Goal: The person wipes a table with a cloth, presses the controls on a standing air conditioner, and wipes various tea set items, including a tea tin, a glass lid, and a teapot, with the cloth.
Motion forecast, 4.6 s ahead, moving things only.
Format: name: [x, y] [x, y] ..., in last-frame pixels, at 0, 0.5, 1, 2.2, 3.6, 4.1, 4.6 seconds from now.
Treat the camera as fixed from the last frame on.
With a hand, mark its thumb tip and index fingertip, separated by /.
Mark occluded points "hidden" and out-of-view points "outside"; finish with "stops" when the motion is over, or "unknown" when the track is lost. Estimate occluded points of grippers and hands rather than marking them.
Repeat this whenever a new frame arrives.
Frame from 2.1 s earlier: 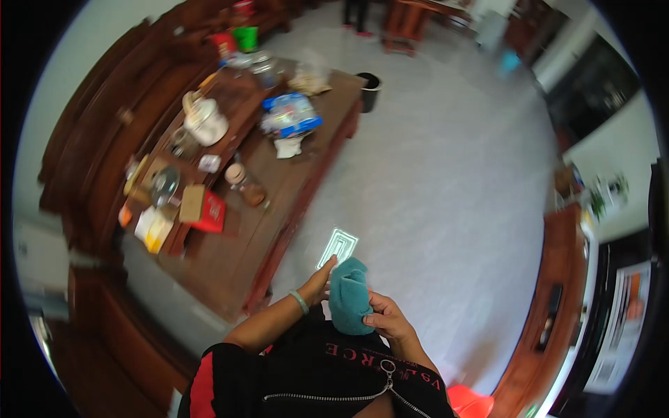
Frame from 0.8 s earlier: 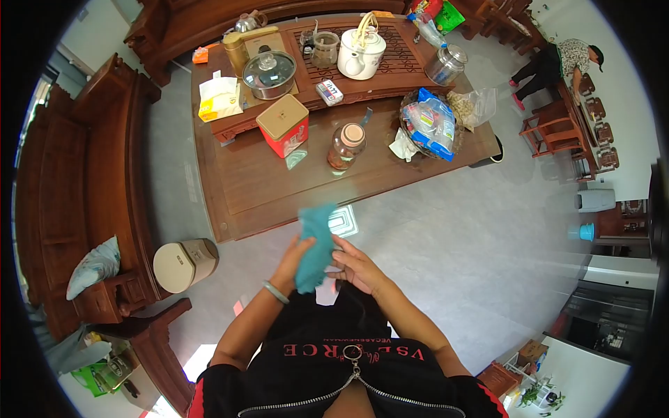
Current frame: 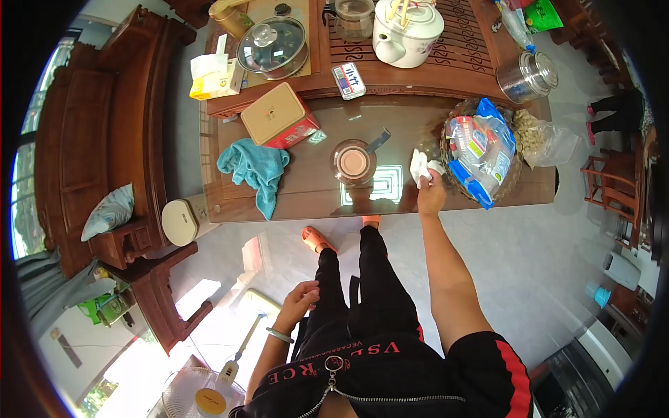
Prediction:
crumpled white tissue: [422, 167] [414, 188] [193, 406] hidden [300, 270] [342, 259] [416, 222]
left hand: [314, 291]/[315, 284] [287, 268]/[289, 252] unknown
right hand: [423, 178]/[429, 171] [427, 195]/[423, 179] outside/[158, 387] unknown

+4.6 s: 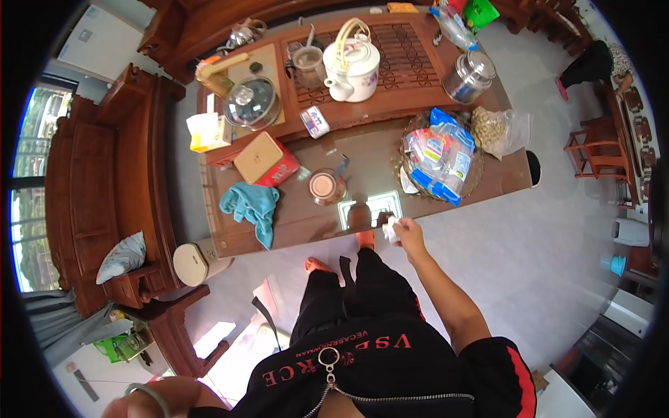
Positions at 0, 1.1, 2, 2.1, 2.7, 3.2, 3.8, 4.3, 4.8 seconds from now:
teal cleaning cloth: [252, 208] [252, 208] [252, 208] [252, 208] [252, 208] [252, 208] [244, 206] [238, 205] [221, 202]
red tea tin with gold lid: [264, 161] [264, 161] [257, 162] [259, 162] [263, 161] [261, 160] [230, 184] [207, 246] [229, 227]
crumpled white tissue: [391, 229] [404, 180] [425, 201] [425, 206] [407, 195] hidden hidden hidden hidden
right hand: [394, 225]/[394, 222] [411, 180]/[413, 179] [414, 199]/[432, 208] [411, 188]/[425, 194] [405, 200]/[412, 195] [415, 176]/[412, 176] [335, 239]/[331, 234] [255, 221]/[241, 207] [225, 210]/[226, 191]

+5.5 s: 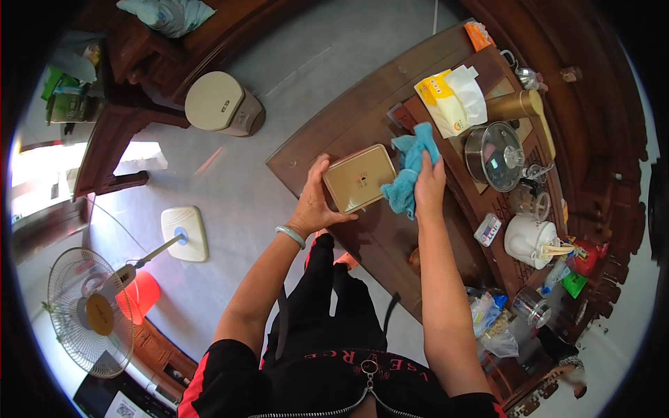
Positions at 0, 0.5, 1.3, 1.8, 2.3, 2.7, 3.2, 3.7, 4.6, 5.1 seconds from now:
teal cleaning cloth: [410, 169] [413, 146] [395, 255] [351, 342] hidden [271, 350] outside [210, 339] [88, 314] [202, 343]
red tea tin with gold lid: [360, 179] [339, 213] [191, 358] outside [145, 405] [121, 339] [119, 339] [63, 308] [117, 381] [88, 258]
left hand: [349, 210]/[329, 159] [318, 257]/[268, 158] [96, 394]/[71, 324] outside/[83, 374] outside/[120, 356] [103, 371]/[87, 309] [106, 363]/[102, 303] [77, 348]/[66, 304] outside/[101, 340] [135, 331]/[107, 264]
right hand: [425, 150]/[422, 147] [420, 138]/[417, 118] [420, 259]/[354, 253] [340, 378]/[298, 351] unknown

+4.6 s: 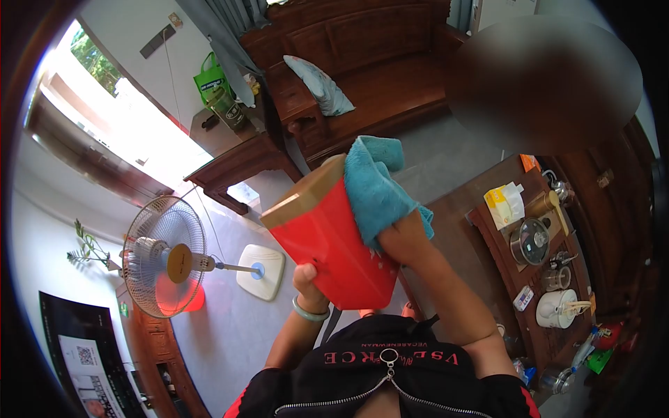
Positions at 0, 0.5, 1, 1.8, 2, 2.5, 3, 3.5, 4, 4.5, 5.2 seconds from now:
teal cleaning cloth: [378, 190] [366, 271] [422, 214] [412, 266] [409, 264] [413, 290] [463, 288] [466, 292] stops
red tea tin with gold lid: [332, 238] [329, 189] [364, 246] [384, 266] [376, 258] [411, 237] [453, 253] [478, 236] [475, 226] stops
left hand: [311, 268]/[330, 219] [335, 239]/[324, 204] [354, 291]/[350, 213] [373, 310]/[346, 244] [369, 294]/[334, 234] [400, 274]/[370, 226] [448, 263]/[445, 212] [463, 236]/[478, 207] [461, 223]/[470, 200] [418, 278]/[420, 269] [413, 283]/[414, 276]
right hand: [367, 215]/[363, 192] [396, 229]/[370, 225] [410, 255]/[408, 214] [418, 246]/[399, 246] [411, 246]/[394, 247] [440, 257]/[422, 254] [458, 290]/[468, 276] [473, 250]/[501, 237] [473, 247]/[498, 241] [499, 301]/[499, 295] [542, 236]/[547, 238]

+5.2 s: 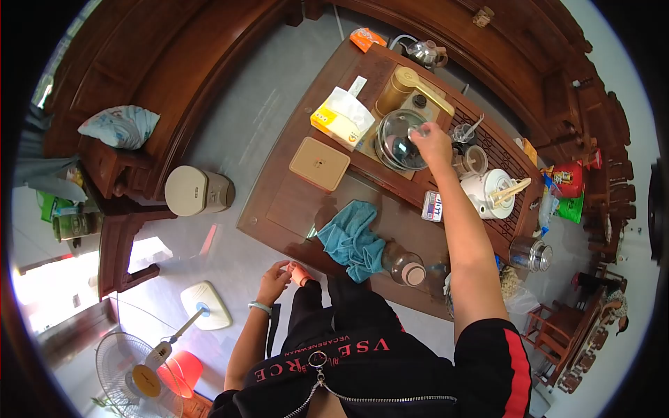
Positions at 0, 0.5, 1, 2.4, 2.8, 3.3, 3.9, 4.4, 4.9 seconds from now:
teal cleaning cloth: [352, 239] [352, 239] [347, 234] [249, 259] [272, 236] [236, 231] [279, 227] [213, 337] [252, 274]
round glass pot lid: [406, 138] [349, 219] [287, 257] [284, 276] [282, 254] [244, 261] [275, 253] [249, 283] [222, 315]
left hand: [289, 274]/[288, 262] [335, 241]/[337, 221] [280, 269]/[282, 250] [274, 282]/[275, 261] [279, 297]/[279, 264] [244, 303]/[226, 254] [278, 301]/[262, 257] [248, 337]/[241, 318] [231, 363]/[207, 332]
right hand: [413, 132]/[425, 128] [358, 231]/[366, 214] [342, 251]/[344, 228] [245, 269]/[238, 256] [260, 228]/[258, 215] [231, 232]/[225, 206] [264, 200]/[257, 200] [204, 339]/[197, 323] [208, 244]/[210, 240]

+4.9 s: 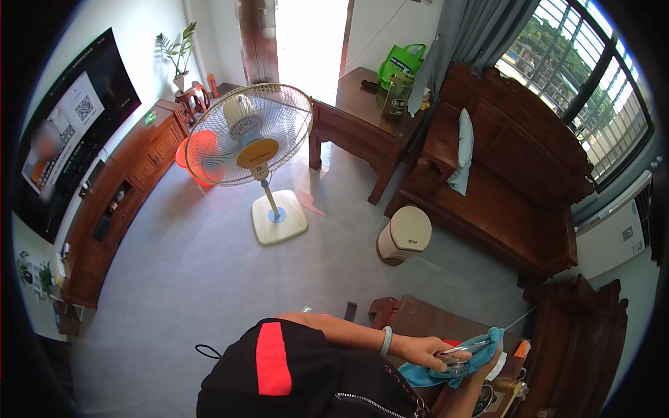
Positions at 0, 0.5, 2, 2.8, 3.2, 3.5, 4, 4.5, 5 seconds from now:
teal cleaning cloth: [468, 361] [455, 327] [438, 325] [454, 336] [406, 318] [448, 315] [445, 317] [462, 323] [439, 307]
round glass pot lid: [463, 353] [436, 337] [417, 336] [422, 330] [424, 324] [425, 320] [419, 331] [436, 324] [412, 333]
left hand: [443, 367]/[471, 353] [431, 350]/[451, 342] [414, 351]/[417, 352] [396, 352]/[436, 333] [402, 343]/[420, 338] [404, 338]/[433, 325] [406, 351]/[433, 341] [411, 345]/[445, 325] [406, 345]/[423, 343]
right hand: [498, 342]/[489, 335] [465, 319]/[471, 313] [444, 316]/[452, 312] [483, 318]/[469, 312] [402, 318]/[419, 305] [476, 298]/[459, 296] [447, 310]/[456, 306] [484, 315]/[475, 303] [443, 301]/[467, 278]

